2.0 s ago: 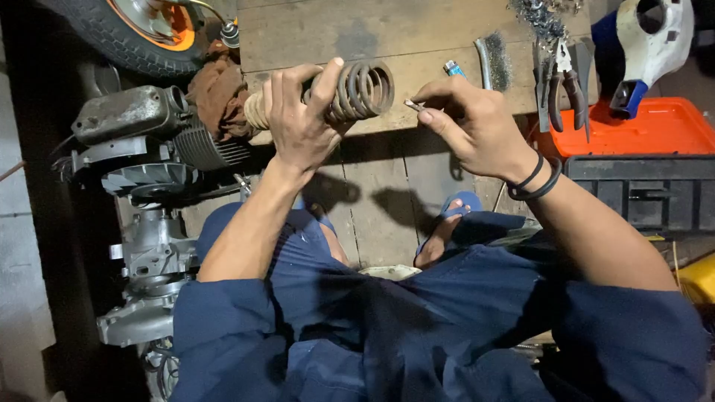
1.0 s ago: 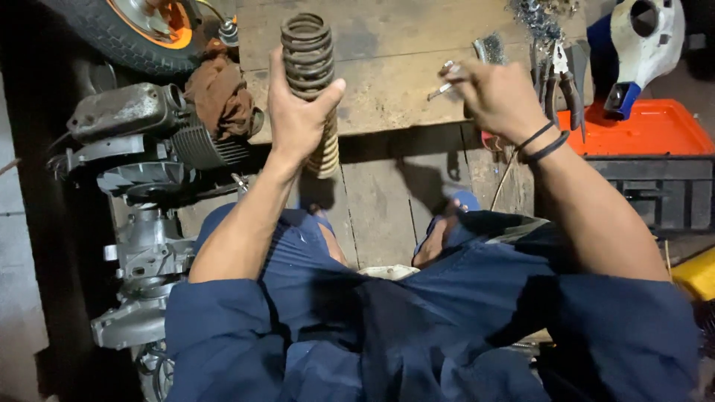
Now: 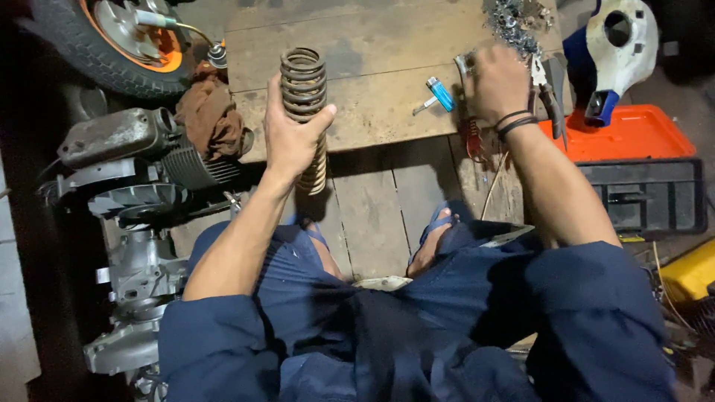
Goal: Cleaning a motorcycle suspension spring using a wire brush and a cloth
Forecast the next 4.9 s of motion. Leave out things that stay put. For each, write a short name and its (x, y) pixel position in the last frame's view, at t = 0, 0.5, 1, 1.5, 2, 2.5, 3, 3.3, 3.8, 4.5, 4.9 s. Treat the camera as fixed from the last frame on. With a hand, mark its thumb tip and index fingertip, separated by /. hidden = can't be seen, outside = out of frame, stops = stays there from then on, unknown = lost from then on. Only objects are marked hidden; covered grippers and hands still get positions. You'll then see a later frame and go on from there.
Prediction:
rusty coil suspension spring: (306, 123) (308, 128) (312, 129) (316, 133) (313, 137) (318, 139) (331, 151) (361, 157) (337, 157) (332, 153) (341, 140)
blue lighter: (440, 94) (434, 86) (440, 88) (434, 78) stops
left hand: (332, 106)/(298, 74) (336, 114)/(304, 81) (339, 116)/(308, 80) (344, 119)/(313, 83) (331, 104)/(316, 93) (346, 110)/(322, 86) (358, 126)/(343, 100) (394, 138)/(377, 108) (373, 133)/(349, 113) (360, 120)/(337, 105) (366, 117)/(331, 95)
right hand: (468, 75)/(481, 61) (439, 101)/(433, 94) (470, 93)/(466, 85) (433, 92)/(450, 81) (389, 101)/(402, 93) (362, 143)/(357, 123) (521, 69)/(514, 66) (513, 80)/(518, 83) (463, 96)/(463, 102) (389, 103)/(381, 95) (334, 181)/(340, 154)

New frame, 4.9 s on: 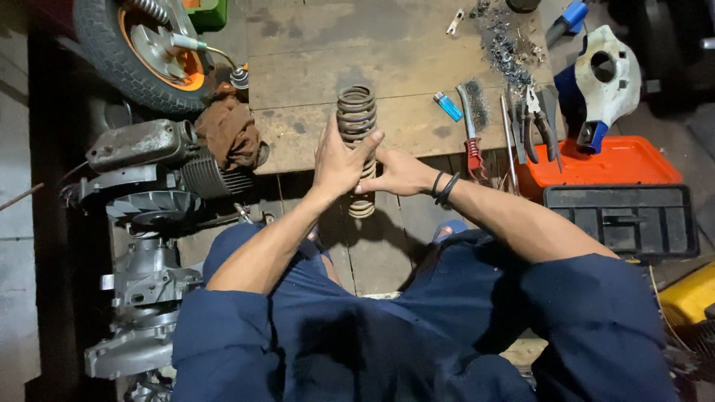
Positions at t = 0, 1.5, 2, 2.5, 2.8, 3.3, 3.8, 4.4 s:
rusty coil suspension spring: (359, 152) (383, 124) (398, 100) (366, 103) (326, 98) (337, 116) (337, 120) (343, 127)
small metal scraping tool: hidden hidden hidden hidden (392, 91) (379, 104) (380, 119) (373, 133)
left hand: (384, 130)/(351, 111) (551, 373)/(524, 365) (383, 173)/(377, 165) (385, 103)/(368, 86) (330, 88)/(337, 80) (329, 88)/(334, 76) (325, 94)/(339, 87) (331, 97)/(353, 94)
right hand: (350, 189)/(355, 166) (369, 161)/(374, 141) (381, 142)/(383, 123) (361, 134)/(369, 119) (390, 96)/(382, 85) (385, 110)/(379, 98) (384, 122)/(381, 111) (377, 131)/(372, 126)

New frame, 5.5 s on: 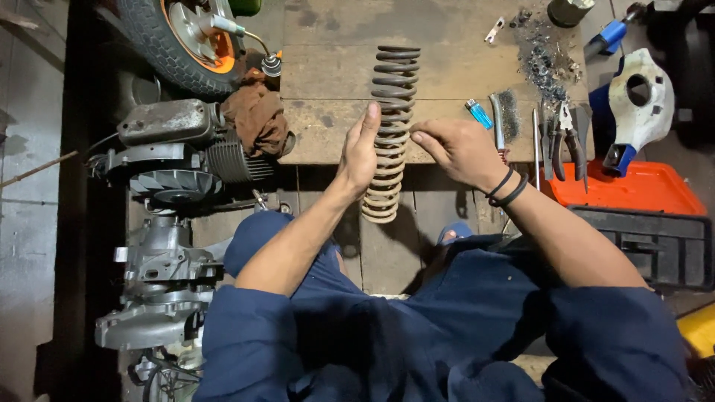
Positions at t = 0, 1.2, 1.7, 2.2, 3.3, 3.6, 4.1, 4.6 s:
left hand: (382, 103)/(393, 92) (396, 118)/(396, 110) (385, 113)/(391, 101) (388, 111)/(403, 100) (388, 86)/(380, 85) (391, 104)/(383, 90) (364, 91)/(377, 77) (373, 98)/(392, 85)

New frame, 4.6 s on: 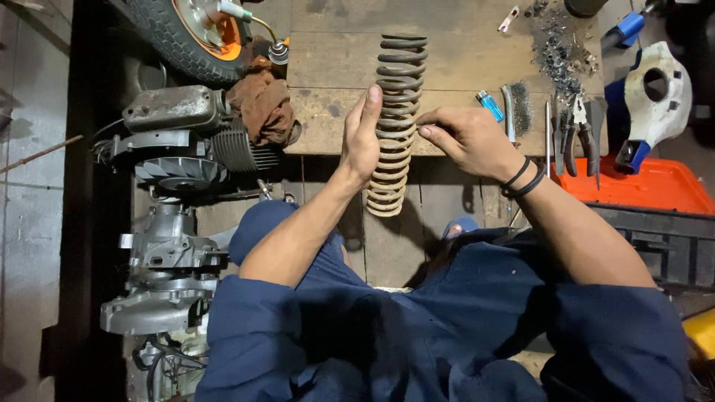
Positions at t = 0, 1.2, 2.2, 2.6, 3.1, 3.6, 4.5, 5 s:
rusty coil suspension spring: (394, 125) (386, 124) (401, 137) (402, 138) (404, 138) (406, 141) (409, 150) (410, 149)
small metal scraping tool: (416, 126) (436, 116) (434, 93) (438, 97) (441, 101) (445, 104) stops
left hand: (382, 85)/(401, 72) (393, 96)/(389, 89) (420, 105)/(422, 104) (424, 118)/(412, 101) (432, 133)/(413, 108) (430, 140)/(416, 110) (432, 146)/(433, 126) (419, 127)/(426, 109)
right hand: (421, 127)/(413, 122) (442, 112)/(438, 117) (447, 93)/(439, 90) (451, 92)/(442, 91) (451, 100)/(444, 97) (450, 102)/(443, 99) (451, 108)/(450, 107) (453, 109)/(448, 105)

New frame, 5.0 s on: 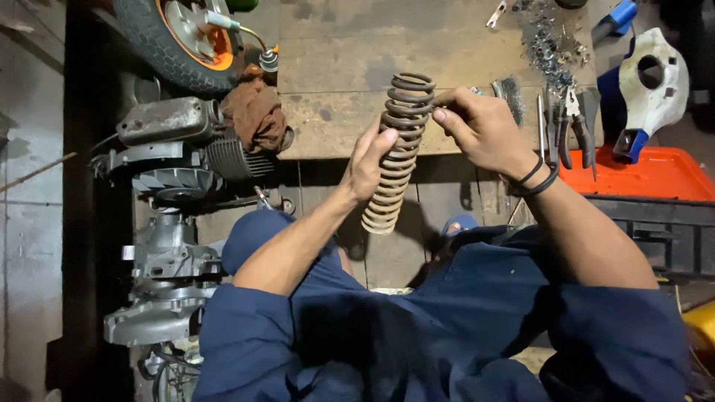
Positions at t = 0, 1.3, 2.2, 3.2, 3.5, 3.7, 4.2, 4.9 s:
rusty coil suspension spring: (398, 152) (399, 157) (395, 160) (401, 168) (403, 170) (402, 169) (387, 148) (397, 170)
left hand: (404, 130)/(411, 111) (426, 155)/(418, 134) (416, 153)/(417, 137) (420, 157)/(429, 154) (422, 161)/(431, 155) (423, 164)/(431, 153) (421, 147)/(399, 121) (414, 155)/(425, 148)
right hand: (438, 109)/(434, 106) (437, 111)/(445, 118) (440, 116)/(442, 116) (436, 117)/(448, 126) (438, 116)/(451, 126) (441, 122)/(458, 128) (436, 124)/(434, 122) (430, 117)/(442, 126)

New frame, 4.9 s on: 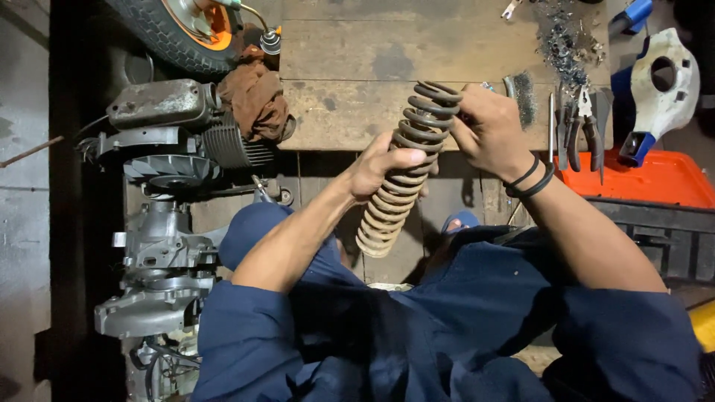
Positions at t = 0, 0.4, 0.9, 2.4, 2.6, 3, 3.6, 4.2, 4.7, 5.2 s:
rusty coil suspension spring: (407, 168) (404, 148) (401, 144) (393, 145) (408, 158) (408, 157) (402, 153) (410, 176) (378, 140) (394, 148)
small metal scraping tool: hidden hidden (445, 99) (445, 110) (446, 109) (447, 108) (448, 107) (441, 120) (436, 131) (442, 101)
left hand: (426, 153)/(437, 145) (415, 122)/(416, 111) (433, 145)/(402, 106) (428, 151)/(408, 110) (440, 164)/(431, 125) (429, 153)/(427, 114) (434, 148)/(420, 116) (437, 169)/(443, 161) (415, 135)/(406, 120) (419, 138)/(400, 103)
right hand: (442, 113)/(454, 122) (450, 101)/(448, 97) (453, 100)/(446, 95) (457, 111)/(452, 106) (457, 104)/(453, 102) (457, 103)/(455, 104) (458, 109)/(454, 104) (466, 112)/(448, 105) (454, 123)/(448, 124) (454, 105)/(451, 96)

